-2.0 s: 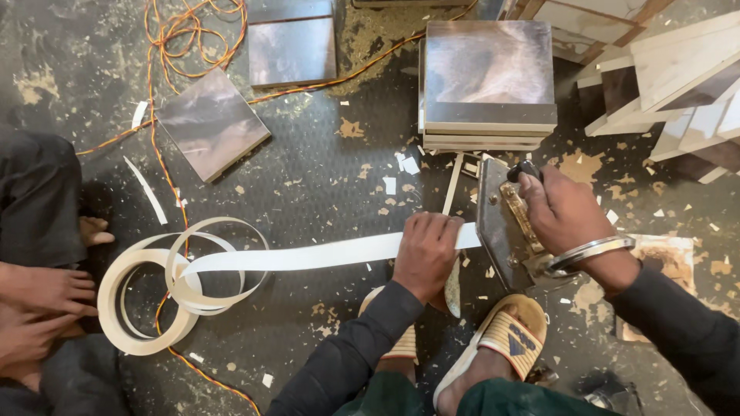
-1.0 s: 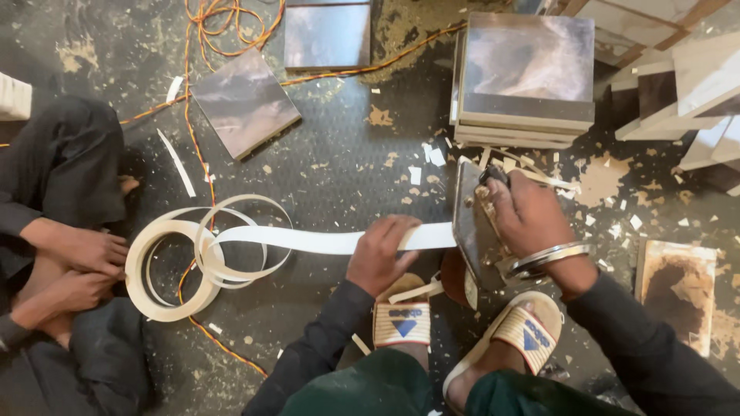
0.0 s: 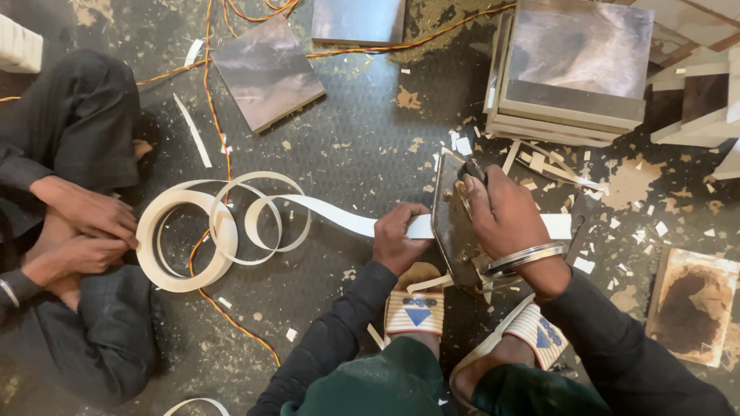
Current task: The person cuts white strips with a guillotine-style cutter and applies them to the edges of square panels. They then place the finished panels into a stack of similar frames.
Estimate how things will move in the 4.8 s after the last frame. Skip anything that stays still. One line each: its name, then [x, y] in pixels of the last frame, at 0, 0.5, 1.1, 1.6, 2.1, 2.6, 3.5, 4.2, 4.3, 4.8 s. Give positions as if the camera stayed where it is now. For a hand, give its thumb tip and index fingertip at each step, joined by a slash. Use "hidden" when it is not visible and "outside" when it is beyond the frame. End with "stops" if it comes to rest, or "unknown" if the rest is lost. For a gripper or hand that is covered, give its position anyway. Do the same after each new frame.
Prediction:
old metal clothes iron: [466, 220] [465, 221] [465, 222] [468, 221] [501, 221] [517, 216] [539, 218] [557, 222] [559, 220] [660, 277]
square marbled brown panel: [428, 229] [427, 229] [424, 241] [544, 227] [455, 228] [467, 229] [488, 229] [503, 231] [501, 231] [488, 228]
left hand: [434, 230]/[426, 212] [421, 211]/[412, 227] [411, 222]/[407, 221] [431, 231]/[434, 211] [446, 240]/[449, 208] [441, 237]/[450, 207] [445, 227]/[458, 208] [462, 230]/[474, 220] [460, 230]/[471, 219] [453, 221]/[460, 209]
right hand: [469, 181]/[484, 192] [468, 179]/[485, 190] [467, 178]/[479, 176] [470, 178]/[484, 180] [506, 174]/[522, 183] [524, 174]/[538, 179] [548, 177]/[565, 180] [567, 184]/[584, 185] [570, 184]/[585, 188] [670, 252]/[675, 255]

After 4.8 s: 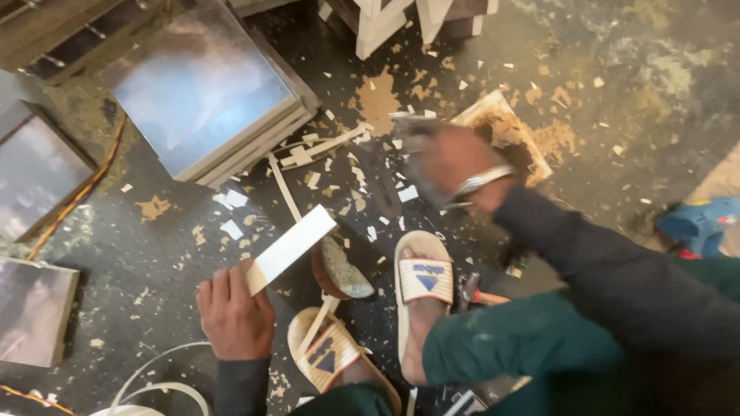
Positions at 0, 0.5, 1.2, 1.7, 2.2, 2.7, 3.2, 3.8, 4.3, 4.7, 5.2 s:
old metal clothes iron: [430, 165] [504, 153] [499, 147] stops
square marbled brown panel: [287, 252] [320, 228] [297, 230] [296, 228] [293, 234] [316, 218] [307, 228] [319, 219] [327, 216] [306, 236] [321, 221]
left hand: [252, 277]/[246, 265] [276, 258]/[276, 234] [262, 260]/[250, 247] [263, 261]/[248, 247] [275, 256]/[253, 248] [294, 246]/[273, 227] [278, 257]/[273, 244] [284, 246]/[285, 231] [248, 260]/[276, 230] [291, 258]/[278, 248] [288, 260]/[289, 234]
right hand: [421, 139]/[432, 132] [494, 103]/[517, 98] [344, 202]/[320, 185] [342, 191]/[322, 181] [288, 212]/[275, 161] [189, 300]/[188, 234] [275, 212]/[275, 144] [215, 290]/[213, 218] [232, 280]/[232, 216] [266, 204]/[265, 158] [207, 312]/[215, 242]

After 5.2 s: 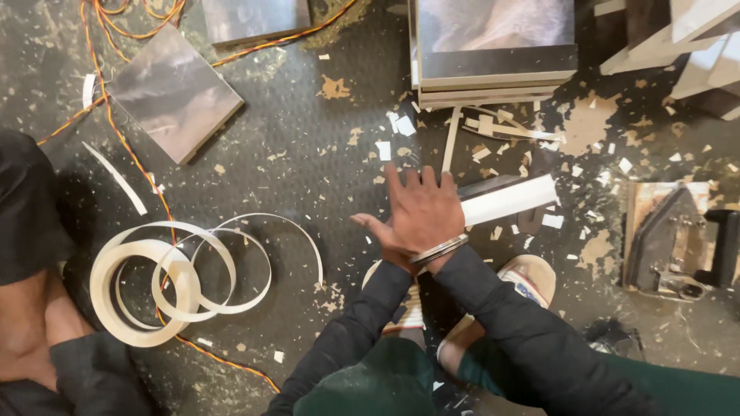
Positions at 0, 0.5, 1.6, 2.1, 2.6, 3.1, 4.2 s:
square marbled brown panel: [486, 203] [475, 212] [423, 198] [393, 200] [373, 193] stops
flat dark metal blade: [533, 210] hidden [534, 198] [513, 182] [452, 239] [450, 242] [436, 205]
left hand: [419, 215]/[427, 192] [434, 224]/[435, 208] [389, 202]/[383, 187] [366, 161]/[362, 150] [363, 149]/[350, 139] [363, 159]/[349, 140] [366, 160]/[353, 139]
right hand: [357, 216]/[395, 163] [473, 187]/[504, 116] [534, 179]/[573, 169] [504, 188]/[520, 175] [446, 222]/[444, 209] [446, 217]/[445, 204] [438, 195]/[427, 182]

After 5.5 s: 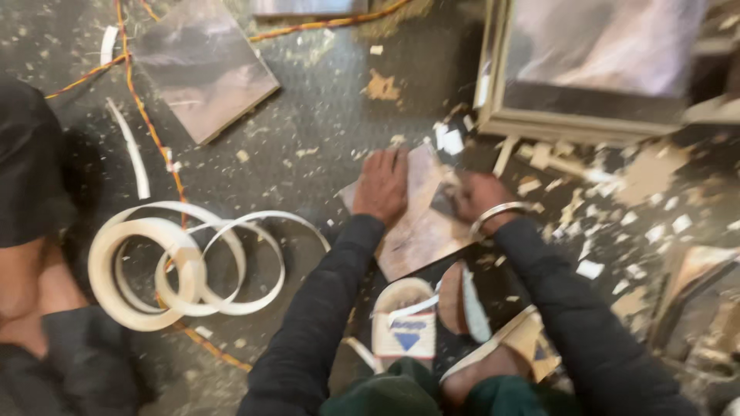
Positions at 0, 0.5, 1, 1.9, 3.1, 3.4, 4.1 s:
square marbled brown panel: [410, 213] [410, 212] [411, 212] [411, 214] [405, 237] [397, 247] [416, 252]
flat dark metal blade: [449, 202] [467, 222] [444, 172] [513, 204] [576, 232] stops
half-round sanding stone: [464, 300] [464, 300] [464, 300] [464, 300] [454, 236] [414, 218] [464, 267]
left hand: [402, 174]/[403, 146] [403, 170]/[402, 151] [403, 177]/[404, 149] [418, 175]/[404, 154] [394, 216]/[385, 206] [393, 213]/[382, 217] [394, 221]/[380, 221]
right hand: [449, 194]/[453, 186] [470, 206]/[467, 194] [440, 159]/[438, 148] [516, 193]/[522, 182] [442, 206]/[450, 190] [417, 196]/[418, 181] [470, 217]/[455, 210]

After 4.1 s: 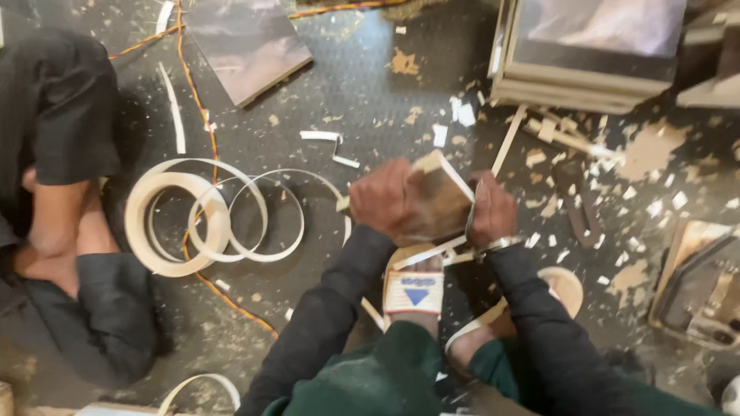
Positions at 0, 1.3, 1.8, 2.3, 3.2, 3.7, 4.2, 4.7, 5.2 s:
square marbled brown panel: [430, 202] [444, 214] [441, 215] [515, 127] [591, 17] [600, 17] [586, 15] stops
square marbled grey-brown panel: [246, 40] [246, 40] [246, 40] [246, 40] [246, 40] [247, 36] [298, 75] [371, 123] [471, 176]
half-round sanding stone: [474, 214] hidden [482, 232] [491, 259] stops
left hand: [412, 170]/[398, 175] [460, 225]/[421, 198] [443, 219]/[409, 195] [470, 80]/[456, 73] [518, 8]/outside [311, 58]/[259, 3] [321, 106]/[306, 81] [352, 131]/[313, 112] [454, 190]/[479, 154]
right hand: [480, 172]/[467, 169] [450, 157]/[405, 177] [464, 207]/[468, 220] [589, 158]/[602, 125] [655, 36]/[682, 9] [643, 55]/[663, 40] [498, 44]/outside [387, 125]/[411, 99] [495, 204]/[492, 198]

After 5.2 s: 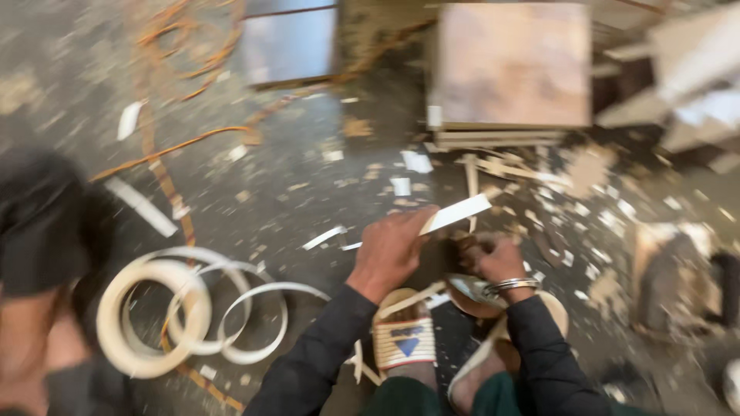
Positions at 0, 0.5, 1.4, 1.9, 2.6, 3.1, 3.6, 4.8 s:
square marbled grey-brown panel: [434, 222] [479, 231] [490, 209] [558, 28] [519, 61] [524, 68] [518, 65] [518, 65]
square marbled panel with dark band: [290, 42] [290, 42] [290, 42] [290, 42] [290, 42] [290, 50] [333, 130] [454, 236]
left hand: [420, 236]/[436, 201] [450, 239]/[449, 219] [476, 158]/[459, 116] [370, 143]/[361, 134] [313, 91]/[279, 43] [311, 74]/[224, 68] [312, 169]/[290, 160] [424, 306]/[422, 281]
right hand: [466, 240]/[461, 235] [493, 241]/[495, 214] [519, 222]/[516, 209] [538, 121]/[567, 73] [530, 144]/[532, 98] [532, 146]/[542, 95] [395, 168]/[411, 132] [458, 229]/[469, 211]

